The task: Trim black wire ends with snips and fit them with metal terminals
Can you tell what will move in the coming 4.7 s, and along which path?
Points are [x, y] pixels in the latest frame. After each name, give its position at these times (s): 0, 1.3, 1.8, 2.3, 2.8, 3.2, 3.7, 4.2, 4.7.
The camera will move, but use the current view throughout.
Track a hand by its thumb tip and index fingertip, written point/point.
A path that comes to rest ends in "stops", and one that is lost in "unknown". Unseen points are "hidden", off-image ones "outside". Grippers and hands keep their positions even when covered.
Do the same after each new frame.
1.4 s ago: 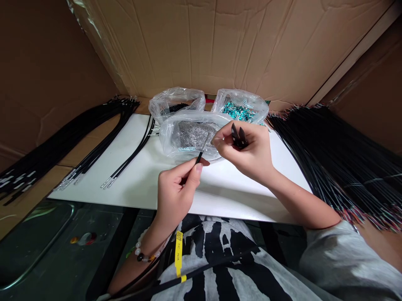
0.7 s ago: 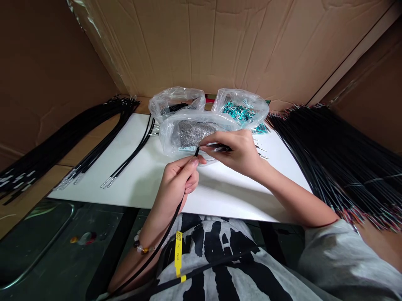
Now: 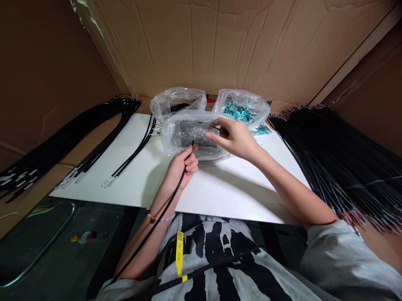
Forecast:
black cable with stripped end: [163, 212] [162, 199] [161, 200] [165, 203] [168, 208] stops
black thread snips: [222, 132] [216, 137] [217, 136] [216, 136] [216, 137] stops
left hand: [193, 147]/[197, 149] [199, 142]/[202, 142] [198, 142]/[204, 142] [198, 142]/[205, 144] [202, 142]/[206, 145] [200, 142]/[206, 145] [202, 143]/[206, 145] stops
right hand: [206, 134]/[210, 133] [206, 139]/[219, 143] [207, 138]/[208, 136] [206, 138]/[207, 139] [206, 139]/[208, 140] [206, 139]/[210, 138] [207, 140]/[210, 141] stops

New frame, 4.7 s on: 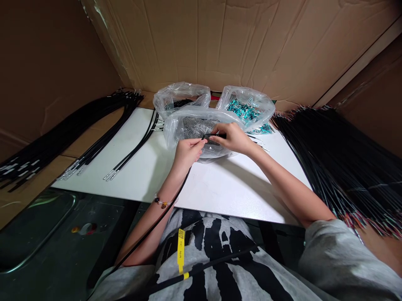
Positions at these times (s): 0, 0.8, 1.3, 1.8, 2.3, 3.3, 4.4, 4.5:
right hand: [210, 138]/[211, 139] [210, 139]/[211, 137] [211, 137]/[211, 137] [210, 138]/[211, 139] [210, 139]/[211, 138] [210, 139]/[211, 138] [203, 130]/[212, 137] [204, 130]/[213, 137]

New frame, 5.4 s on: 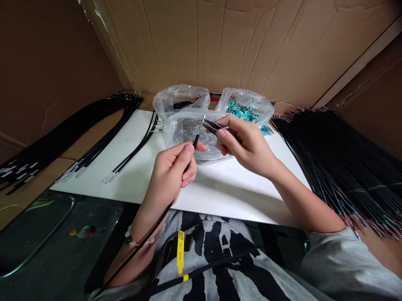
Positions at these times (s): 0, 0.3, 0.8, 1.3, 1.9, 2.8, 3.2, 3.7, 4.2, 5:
black cable with stripped end: [166, 212] [161, 229] [161, 240] [160, 241] [194, 166] [195, 164] [196, 164] [191, 170] [190, 170] [188, 176]
black thread snips: [221, 130] [227, 145] [235, 149] [231, 168] [226, 158] [236, 153] [229, 157] [228, 153] [231, 153] [229, 159]
left hand: [195, 144]/[206, 154] [196, 155]/[211, 165] [200, 163]/[216, 170] [196, 166]/[210, 166] [195, 168]/[203, 164] [197, 168]/[205, 161] [197, 167]/[202, 159] [193, 167]/[195, 164] [189, 168]/[193, 161] [192, 165]/[198, 163]
right hand: [216, 131]/[213, 139] [218, 146]/[218, 154] [230, 149]/[224, 157] [227, 168]/[216, 169] [223, 162]/[218, 167] [226, 157]/[225, 166] [224, 159]/[222, 167] [223, 160]/[220, 165] [225, 155]/[222, 166] [223, 160]/[226, 175]

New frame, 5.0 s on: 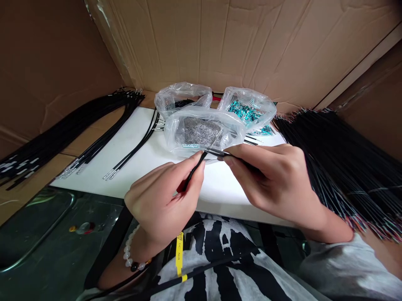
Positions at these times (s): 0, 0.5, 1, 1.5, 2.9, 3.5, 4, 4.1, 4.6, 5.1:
black cable with stripped end: [191, 174] [201, 158] [175, 205] [164, 217] [166, 221] [161, 216] [161, 208] [161, 207] [161, 203] [167, 204]
black thread snips: [234, 158] [238, 151] [242, 152] [238, 159] [232, 152] [236, 135] [222, 142] [221, 142] [216, 139] [218, 141]
left hand: [195, 163]/[201, 162] [199, 162]/[212, 164] [197, 158]/[207, 176] [211, 159]/[199, 190] [199, 156]/[214, 187] [194, 148]/[197, 170] [193, 147]/[192, 151] [193, 146]/[192, 149] [195, 141]/[198, 145] [198, 141]/[203, 149]
right hand: [227, 159]/[230, 174] [233, 155]/[231, 167] [232, 158]/[226, 170] [224, 163]/[219, 171] [227, 154]/[218, 162] [230, 144]/[212, 142] [204, 147]/[200, 140] [203, 145]/[200, 141] [203, 140]/[204, 143] [206, 142]/[208, 147]

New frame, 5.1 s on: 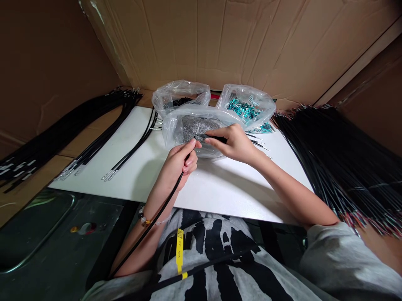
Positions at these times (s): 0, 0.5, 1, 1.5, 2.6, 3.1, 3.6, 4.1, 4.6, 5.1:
black cable with stripped end: [165, 205] [171, 205] [172, 207] [171, 211] [168, 224] [168, 212] stops
black thread snips: [216, 140] [216, 142] [217, 144] [218, 144] [218, 146] [223, 143] [218, 148] [220, 141] [215, 147] [214, 146]
left hand: [196, 140]/[201, 148] [198, 144]/[203, 154] [194, 148]/[204, 159] [192, 151]/[205, 157] [195, 152]/[201, 149] [190, 147]/[206, 154] [191, 148]/[200, 157] [191, 149]/[197, 154] [191, 149]/[194, 151] [192, 151]/[192, 150]
right hand: [204, 141]/[207, 145] [204, 144]/[203, 144] [205, 147]/[200, 144] [206, 147]/[203, 144] [209, 148]/[208, 147] [210, 148]/[209, 141] [210, 152]/[207, 146] [212, 147]/[208, 144] [207, 152]/[205, 147] [205, 152]/[204, 147]

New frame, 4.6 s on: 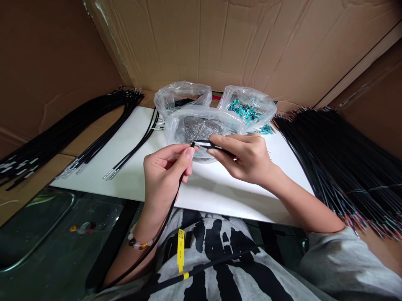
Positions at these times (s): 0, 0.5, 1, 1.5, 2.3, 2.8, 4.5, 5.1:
black cable with stripped end: [171, 209] [171, 211] [166, 228] [168, 228] [163, 206] [153, 233] [158, 189] [168, 199]
black thread snips: [217, 148] [216, 147] [216, 146] [216, 146] [212, 139] [214, 134] hidden hidden
left hand: [193, 149]/[196, 151] [194, 151]/[194, 150] [192, 150]/[192, 149] [193, 151]/[193, 148] [193, 140]/[194, 139] [196, 148]/[201, 145] [196, 153]/[195, 164] [203, 147]/[209, 161]
right hand: [209, 152]/[207, 148] [207, 152]/[206, 147] [207, 152]/[205, 145] [209, 151]/[207, 146] [203, 140]/[200, 140] [217, 137]/[212, 150] unknown

